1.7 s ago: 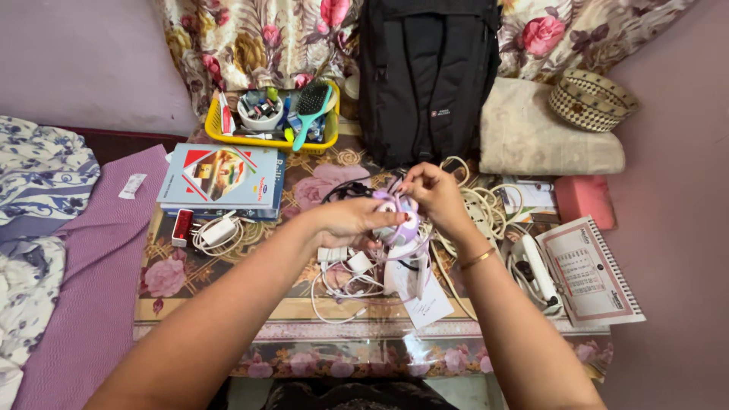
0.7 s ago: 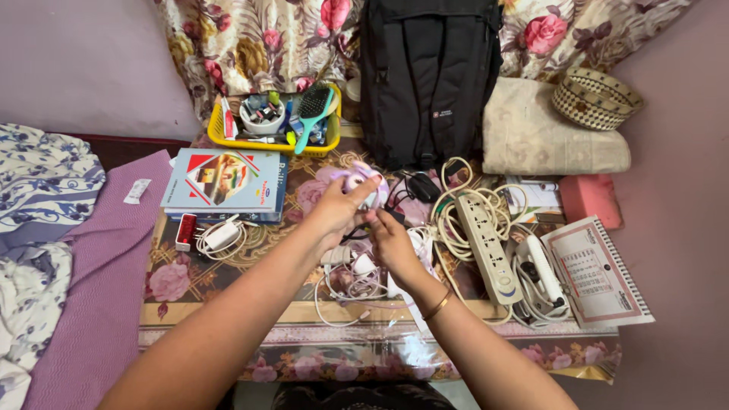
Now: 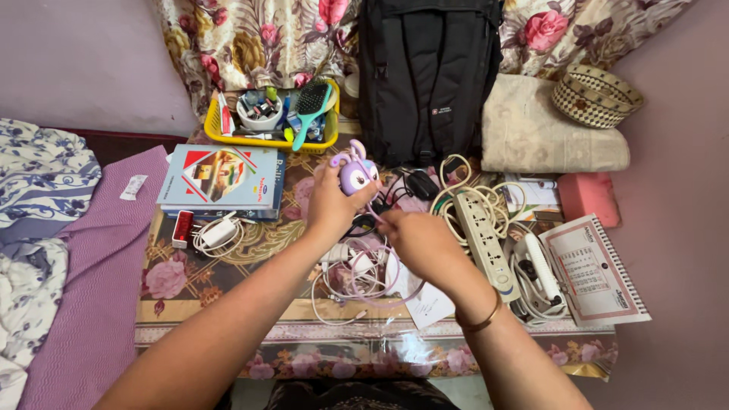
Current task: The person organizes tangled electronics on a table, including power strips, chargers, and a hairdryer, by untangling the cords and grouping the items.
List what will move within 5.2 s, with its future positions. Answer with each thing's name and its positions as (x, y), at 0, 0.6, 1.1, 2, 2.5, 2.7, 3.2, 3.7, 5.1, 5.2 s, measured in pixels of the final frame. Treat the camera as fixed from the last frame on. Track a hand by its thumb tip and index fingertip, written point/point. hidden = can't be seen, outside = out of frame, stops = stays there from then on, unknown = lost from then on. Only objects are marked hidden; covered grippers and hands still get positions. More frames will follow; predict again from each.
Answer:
purple cartoon-face charger with cable: (358, 177) (396, 230) (400, 231) (377, 160) (374, 134) (370, 144) (393, 208) (412, 230) (407, 242) (406, 223)
left hand: (380, 185)/(348, 164) (396, 240)/(404, 225) (399, 242)/(409, 224) (354, 142)/(400, 144) (384, 145)/(382, 131) (385, 161)/(371, 140) (398, 220)/(401, 209) (400, 229)/(416, 217) (386, 243)/(410, 230) (391, 223)/(408, 216)
right hand: (380, 227)/(383, 225) (424, 215)/(418, 212) (427, 194)/(423, 193) (496, 119)/(489, 110) (395, 208)/(394, 203) (395, 217)/(396, 210) (426, 213)/(429, 201) (425, 200)/(414, 194) (428, 207)/(416, 205) (428, 210)/(413, 206)

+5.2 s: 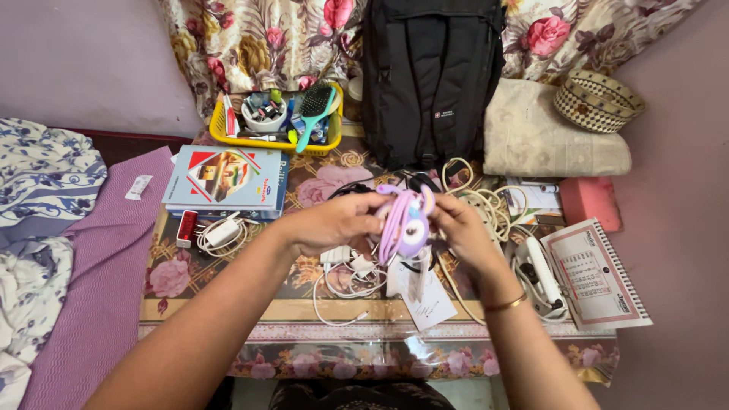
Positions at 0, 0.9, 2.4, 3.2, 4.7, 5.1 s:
purple cartoon-face charger with cable: (406, 224) (397, 222) (206, 264) (204, 257) (197, 268) (197, 268)
large white charger with thick cable: (335, 255) (335, 255) (335, 255) (335, 255) (335, 255) (373, 251)
left hand: (390, 224)/(407, 217) (392, 246)/(390, 207) (210, 273)/(214, 266) (202, 270)/(197, 263) (381, 272)/(371, 274) (382, 247)/(386, 254)
right hand: (427, 212)/(413, 207) (417, 207)/(406, 211) (234, 274)/(222, 261) (262, 266)/(261, 261) (426, 272)/(420, 270) (396, 288)/(386, 275)

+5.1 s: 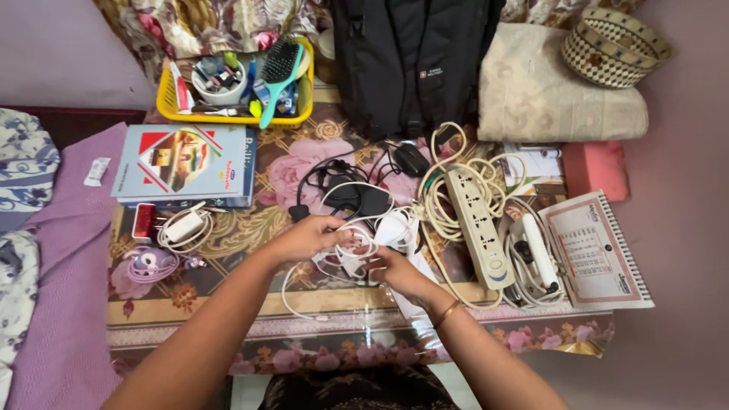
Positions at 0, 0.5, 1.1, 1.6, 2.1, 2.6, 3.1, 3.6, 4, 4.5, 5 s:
large white charger with thick cable: (339, 239) (325, 248) (325, 248) (325, 262) (327, 259) (356, 193) (338, 168) (246, 104) (250, 124) (320, 134) (124, 75)
left hand: (349, 235)/(355, 240) (327, 222)/(326, 218) (325, 273)/(325, 255) (311, 244)/(312, 236) (310, 257)/(321, 232) (313, 241)/(307, 199) (350, 173)/(344, 160) (206, 72)/(237, 76) (226, 98)/(242, 100) (297, 110)/(318, 117) (86, 60)/(120, 46)
right hand: (369, 273)/(359, 259) (381, 243)/(375, 246) (365, 275)/(356, 267) (345, 282)/(349, 281) (353, 251)/(351, 252) (392, 189)/(384, 193) (407, 172)/(402, 181) (430, 210)/(439, 203) (509, 184)/(512, 183) (485, 192)/(436, 170) (500, 207)/(487, 229)

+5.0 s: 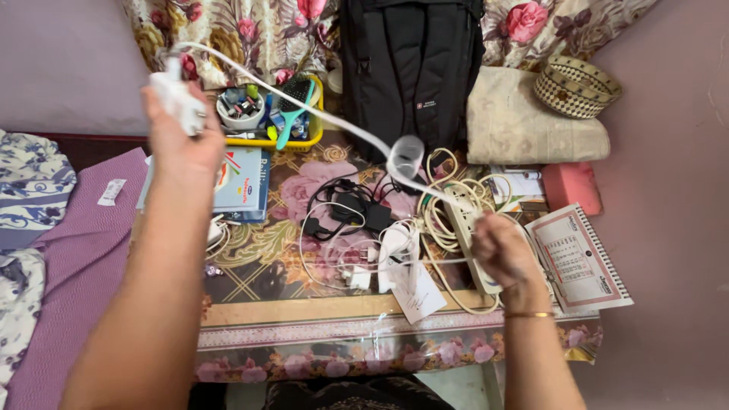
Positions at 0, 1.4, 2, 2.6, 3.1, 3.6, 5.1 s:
large white charger with thick cable: (179, 100) (352, 177) (382, 221) (366, 201) (343, 193) (362, 220) (348, 184)
left hand: (142, 89)/(170, 80) (339, 163)/(351, 165) (390, 201)/(397, 208) (377, 206)/(350, 196) (335, 175)/(349, 187) (360, 199)/(375, 210) (337, 163)/(355, 178)
right hand: (492, 211)/(484, 231) (370, 228)/(355, 244) (375, 250)/(373, 249) (398, 205)/(403, 214) (352, 240)/(350, 259) (371, 239)/(363, 236) (348, 236)/(347, 252)

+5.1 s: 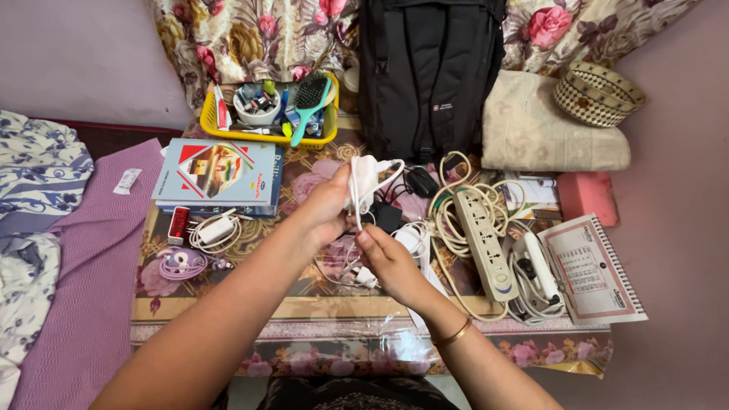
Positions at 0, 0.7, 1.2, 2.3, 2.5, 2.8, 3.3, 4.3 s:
large white charger with thick cable: (363, 182) (365, 245) (334, 231) (368, 196) (364, 188) (362, 185) (375, 229) (367, 198)
left hand: (353, 162)/(370, 177) (379, 235)/(377, 226) (350, 218)/(347, 235) (377, 188)/(363, 175) (370, 175)/(360, 172) (349, 160)/(371, 171) (387, 211)/(394, 226) (365, 179)/(358, 174)
right hand: (361, 235)/(360, 252) (390, 245)/(381, 233) (413, 199)/(412, 194) (424, 190)/(409, 192) (394, 213)/(389, 226) (366, 241)/(365, 258) (404, 224)/(401, 220) (379, 226)/(374, 221)

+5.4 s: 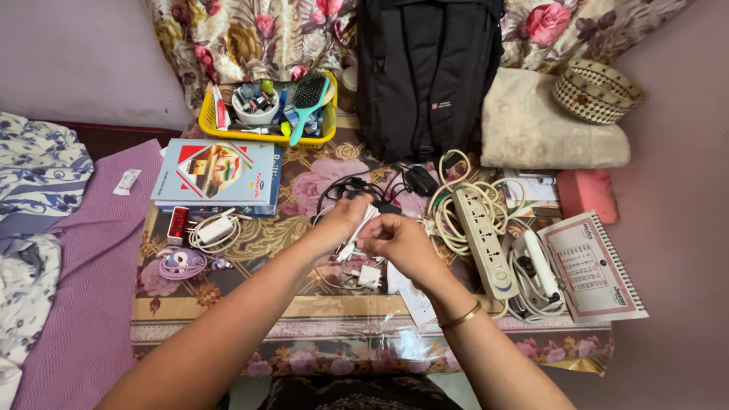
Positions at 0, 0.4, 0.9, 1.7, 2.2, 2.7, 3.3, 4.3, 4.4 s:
large white charger with thick cable: (358, 225) (339, 229) (282, 276) (196, 295) (178, 298) stops
small white charger with thin cable: (369, 276) (369, 276) (369, 276) (369, 276) (369, 276) (376, 256) (381, 294) (333, 294) (338, 292)
left hand: (363, 198)/(366, 205) (354, 213)/(353, 218) (294, 269)/(301, 273) (204, 299)/(197, 301) (188, 276)/(167, 266) (336, 270)/(333, 264) (391, 274)/(385, 289) (427, 195)/(430, 211) (430, 193)/(430, 201)
right hand: (362, 244)/(362, 238) (361, 232)/(368, 212) (297, 287)/(294, 268) (226, 301)/(223, 305) (263, 268)/(269, 259) (360, 265)/(354, 266) (478, 181)/(464, 187) (481, 184)/(472, 211) (479, 189)/(486, 188)

